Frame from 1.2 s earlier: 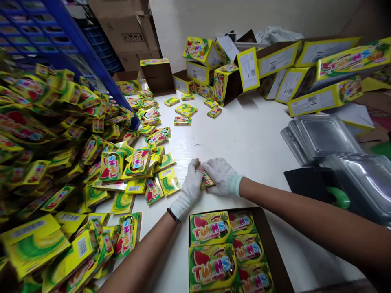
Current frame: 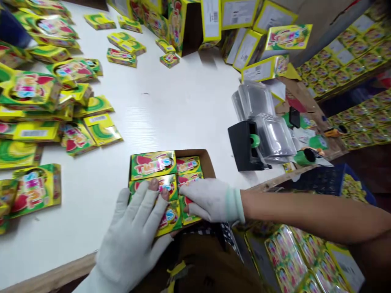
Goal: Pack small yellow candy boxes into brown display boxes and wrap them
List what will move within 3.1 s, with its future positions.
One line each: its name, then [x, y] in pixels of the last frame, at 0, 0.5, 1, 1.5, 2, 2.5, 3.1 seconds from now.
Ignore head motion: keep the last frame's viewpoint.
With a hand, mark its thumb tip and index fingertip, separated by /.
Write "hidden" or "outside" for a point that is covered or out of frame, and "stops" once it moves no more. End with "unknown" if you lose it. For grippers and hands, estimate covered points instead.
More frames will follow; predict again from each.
small yellow candy box: hidden hidden outside [32, 209] [193, 181] hidden hidden
small yellow candy box: hidden hidden hidden hidden hidden outside [95, 218]
left hand: [170, 226]/[169, 192] [174, 236]/[170, 198] [36, 211]/[17, 185] [57, 221]/[23, 171] [179, 227]/[177, 186] outside [114, 245]/[109, 160]
right hand: [182, 210]/[181, 199] [200, 216]/[180, 199] [203, 218]/[182, 193] [181, 206]/[175, 194] [197, 175]/[192, 171] [192, 188]/[187, 182] [138, 243]/[92, 245]

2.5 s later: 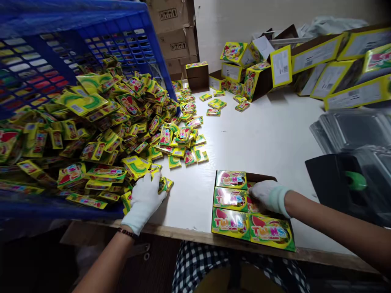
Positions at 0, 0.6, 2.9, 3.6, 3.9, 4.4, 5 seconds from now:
small yellow candy box: [162, 184] [222, 186] hidden hidden hidden hidden hidden
small yellow candy box: hidden hidden hidden [232, 144] [271, 193] [257, 202] hidden
small yellow candy box: hidden hidden hidden hidden hidden [163, 185] [209, 179]
left hand: [165, 187]/[158, 175] [228, 202]/[221, 165] [239, 190]/[240, 175] [232, 158]/[223, 139] [181, 178]/[180, 170] [163, 192]/[157, 179] [204, 188]/[205, 165]
right hand: [262, 209]/[257, 202] [243, 201]/[225, 194] [257, 204]/[245, 188] [252, 159]/[244, 156] [274, 192]/[266, 188] [261, 201]/[249, 194] [251, 184]/[246, 178]

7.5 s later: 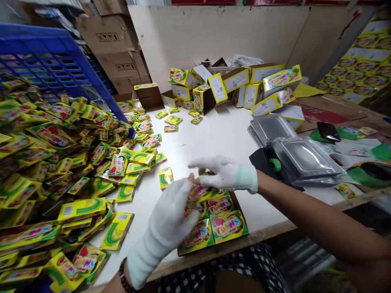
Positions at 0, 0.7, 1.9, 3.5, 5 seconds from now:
small yellow candy box: [200, 192] [214, 192] hidden hidden hidden
small yellow candy box: [166, 177] [167, 172] [212, 187] hidden hidden
left hand: [187, 206]/[187, 177] [173, 177]/[162, 170] [198, 195]/[199, 184] [180, 175]/[182, 174] unknown
right hand: [199, 179]/[191, 170] [220, 204]/[218, 201] [220, 194]/[215, 190] [225, 196]/[214, 190] [212, 201]/[208, 196]

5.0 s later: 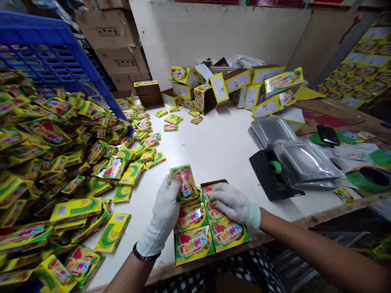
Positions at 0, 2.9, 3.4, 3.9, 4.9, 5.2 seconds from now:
clear plastic lid: [305, 161] [313, 148] [317, 149] [316, 157] [209, 218] [211, 218]
right hand: [213, 202]/[209, 197] [304, 153]/[303, 151] [307, 153]/[307, 151] [308, 143]/[307, 146] [223, 177]/[220, 181] [227, 177]/[221, 178]

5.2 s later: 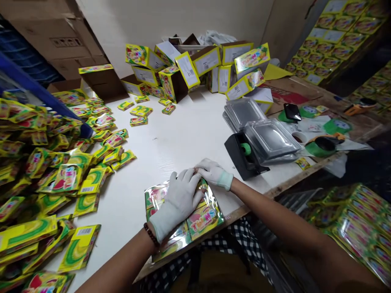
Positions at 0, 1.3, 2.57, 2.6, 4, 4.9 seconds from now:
brown display box: [183, 216] [183, 216] [183, 216] [183, 216] [187, 182] [186, 192]
clear plastic lid: [183, 215] [181, 209] [182, 209] [183, 209] [187, 181] [185, 191]
left hand: [200, 189]/[200, 179] [210, 186]/[209, 179] [210, 186]/[209, 181] [210, 187]/[209, 181] [185, 214]/[189, 204] [210, 162]/[207, 155]
right hand: [199, 170]/[194, 171] [273, 162]/[266, 162] [214, 192]/[216, 193] [213, 192]/[215, 193] [267, 175]/[267, 179] [227, 190]/[222, 195]

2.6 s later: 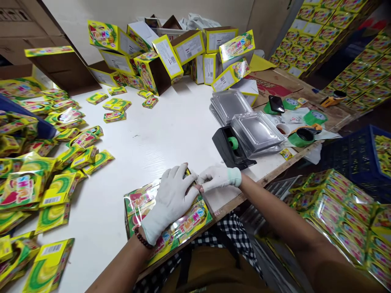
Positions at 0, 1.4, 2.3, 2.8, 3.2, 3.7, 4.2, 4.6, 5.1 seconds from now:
brown display box: [167, 215] [170, 183] [170, 194] [172, 197] [167, 200] stops
clear plastic lid: [167, 213] [170, 182] [170, 192] [172, 197] [167, 200] stops
left hand: [196, 186]/[196, 179] [170, 218]/[173, 207] [196, 159]/[193, 152] [191, 161]/[193, 164] [202, 223]/[208, 214] [197, 225]/[205, 214] [199, 211]/[201, 206] [199, 209]/[200, 207] [197, 207]/[197, 201]
right hand: [200, 192]/[202, 192] [253, 169]/[253, 173] [213, 188]/[209, 194] [208, 189]/[211, 186] [182, 152]/[183, 150] [169, 156]/[167, 152] [197, 175]/[200, 173] [197, 181]/[199, 183] [197, 184]/[201, 184]

